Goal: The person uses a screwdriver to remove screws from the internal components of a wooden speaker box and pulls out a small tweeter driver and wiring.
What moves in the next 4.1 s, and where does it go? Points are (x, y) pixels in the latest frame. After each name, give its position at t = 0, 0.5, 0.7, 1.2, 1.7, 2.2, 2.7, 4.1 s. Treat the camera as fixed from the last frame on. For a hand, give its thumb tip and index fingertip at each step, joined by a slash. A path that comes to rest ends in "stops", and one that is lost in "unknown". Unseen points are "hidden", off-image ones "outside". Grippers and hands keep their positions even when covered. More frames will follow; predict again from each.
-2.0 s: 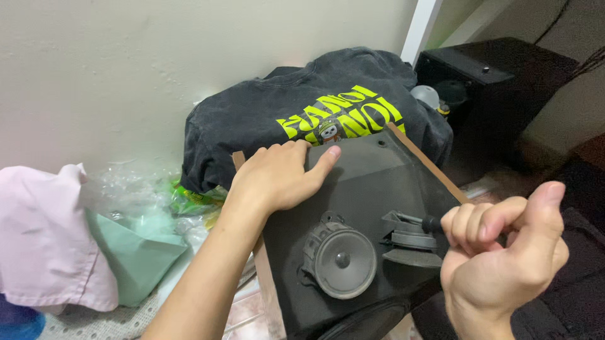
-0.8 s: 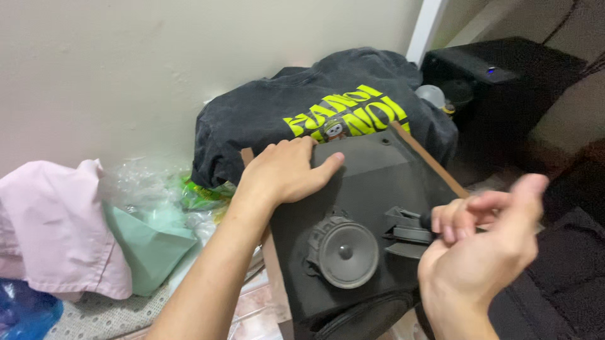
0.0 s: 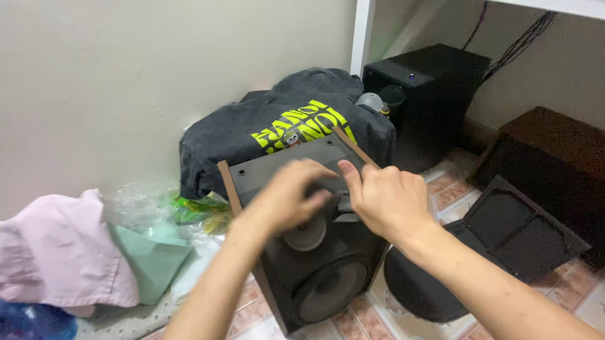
left hand: (326, 191)/(330, 170) (364, 201)/(368, 197) (365, 195)/(366, 193) (374, 201)/(380, 184) (362, 188)/(355, 200) (359, 204)/(376, 178) (354, 195)/(363, 177) (363, 198)/(370, 170)
right hand: (344, 165)/(364, 185) (350, 189)/(384, 208) (368, 191)/(383, 196) (374, 189)/(384, 193) (366, 198)/(365, 196) (353, 211)/(365, 191) (368, 191)/(371, 195) (379, 190)/(379, 195)

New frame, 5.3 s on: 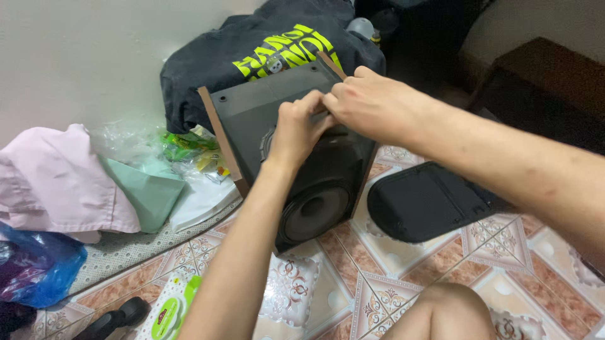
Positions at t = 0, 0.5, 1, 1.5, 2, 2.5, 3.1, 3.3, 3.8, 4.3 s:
black-handled screwdriver: hidden hidden hidden hidden (328, 111) (345, 106) (350, 97) (354, 94) (348, 94) (333, 101)
left hand: (335, 117)/(334, 110) (342, 115)/(331, 107) (352, 115)/(351, 99) (345, 115)/(345, 113) (337, 118)/(327, 112) (341, 123)/(342, 91) (346, 113)/(346, 104) (348, 125)/(350, 99) (342, 125)/(336, 112) (325, 109)/(328, 111)
right hand: (340, 113)/(344, 106) (349, 105)/(353, 109) (352, 114)/(348, 108) (351, 106)/(352, 108) (336, 122)/(338, 116) (362, 102)/(369, 105) (339, 119)/(338, 97) (352, 102)/(367, 108) (339, 122)/(339, 109) (367, 122)/(345, 115)

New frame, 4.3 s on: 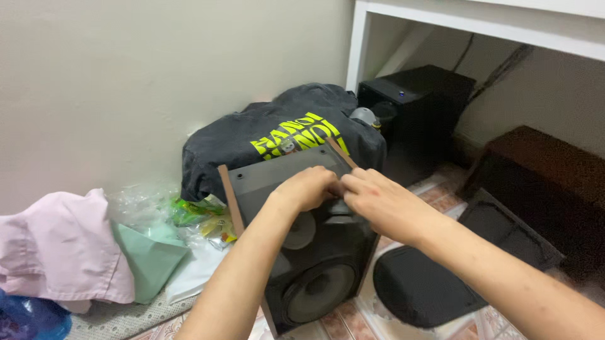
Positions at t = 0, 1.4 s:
black-handled screwdriver: (342, 190) (428, 267)
right hand: (374, 210)/(353, 204) (454, 280)/(438, 266)

